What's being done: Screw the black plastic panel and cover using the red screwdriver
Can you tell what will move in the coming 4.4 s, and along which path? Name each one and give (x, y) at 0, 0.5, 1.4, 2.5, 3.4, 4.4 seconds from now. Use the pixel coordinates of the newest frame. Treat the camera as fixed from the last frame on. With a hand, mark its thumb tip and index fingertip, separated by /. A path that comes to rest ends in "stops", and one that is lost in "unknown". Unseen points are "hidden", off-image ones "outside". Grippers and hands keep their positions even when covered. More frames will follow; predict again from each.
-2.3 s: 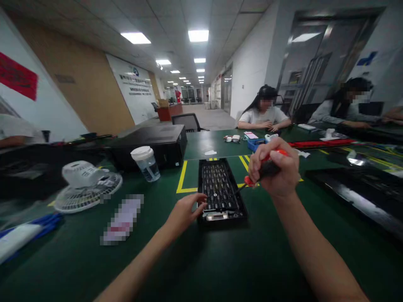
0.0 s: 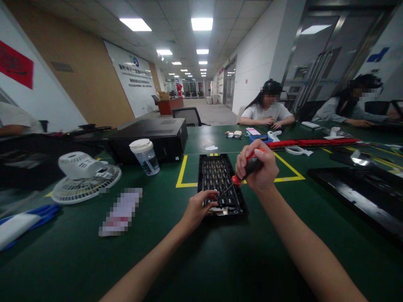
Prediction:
red and black screwdriver: (246, 171) (242, 170) (234, 175) (232, 176) (227, 176) (227, 177)
left hand: (215, 203)/(218, 194) (207, 201)/(210, 199) stops
right hand: (256, 150)/(252, 157) (244, 151)/(243, 157) (231, 156)/(232, 162) (229, 157)/(230, 163) (229, 157)/(220, 165) (229, 162)/(222, 165)

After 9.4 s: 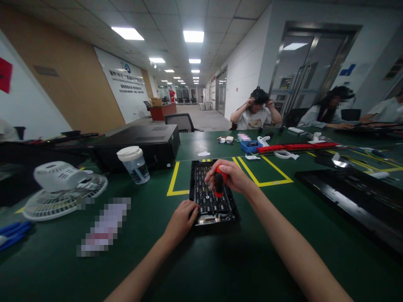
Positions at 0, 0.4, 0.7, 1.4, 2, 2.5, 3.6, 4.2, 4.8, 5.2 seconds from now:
right hand: (220, 168)/(215, 173) (219, 169)/(215, 173) (217, 169)/(214, 173) (214, 170)/(213, 175) (213, 169)/(216, 173) (213, 167)/(218, 171) (212, 167)/(220, 174) (213, 166)/(218, 173) (225, 161)/(216, 173) (222, 162)/(216, 172)

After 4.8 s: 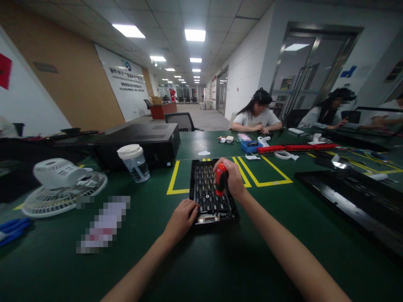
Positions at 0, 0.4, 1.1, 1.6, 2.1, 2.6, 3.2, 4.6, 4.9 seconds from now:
right hand: (225, 160)/(217, 172) (223, 162)/(217, 171) (222, 163)/(213, 174) (222, 162)/(215, 173) (219, 165)/(215, 173) (216, 167)/(217, 172) (216, 166)/(219, 171) (211, 167)/(223, 173) (212, 166)/(225, 173)

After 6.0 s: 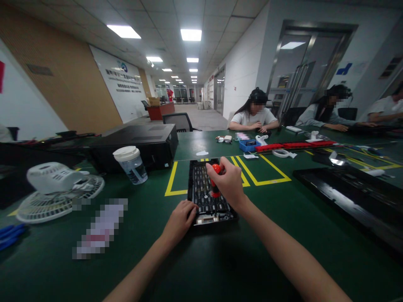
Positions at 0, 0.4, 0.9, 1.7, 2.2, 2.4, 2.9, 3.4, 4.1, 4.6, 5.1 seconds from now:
right hand: (208, 165)/(222, 174) (210, 164)/(216, 171) (215, 162)/(211, 175) (218, 166)/(211, 171) (218, 165)/(212, 174) (217, 164)/(211, 174) (214, 165)/(210, 174) (213, 167)/(210, 174) (212, 167)/(213, 173) (211, 167)/(215, 172) (210, 166)/(216, 172)

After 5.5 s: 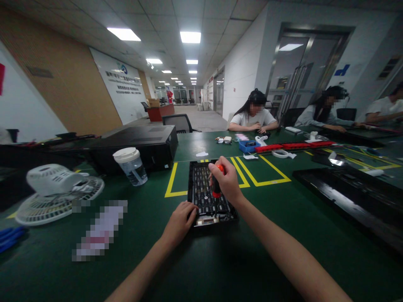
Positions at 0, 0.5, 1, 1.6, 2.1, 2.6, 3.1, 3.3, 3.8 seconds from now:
right hand: (211, 164)/(217, 172) (211, 166)/(219, 176) (212, 166)/(220, 175) (223, 162)/(210, 170) (220, 165)/(210, 175) (222, 167)/(211, 173) stops

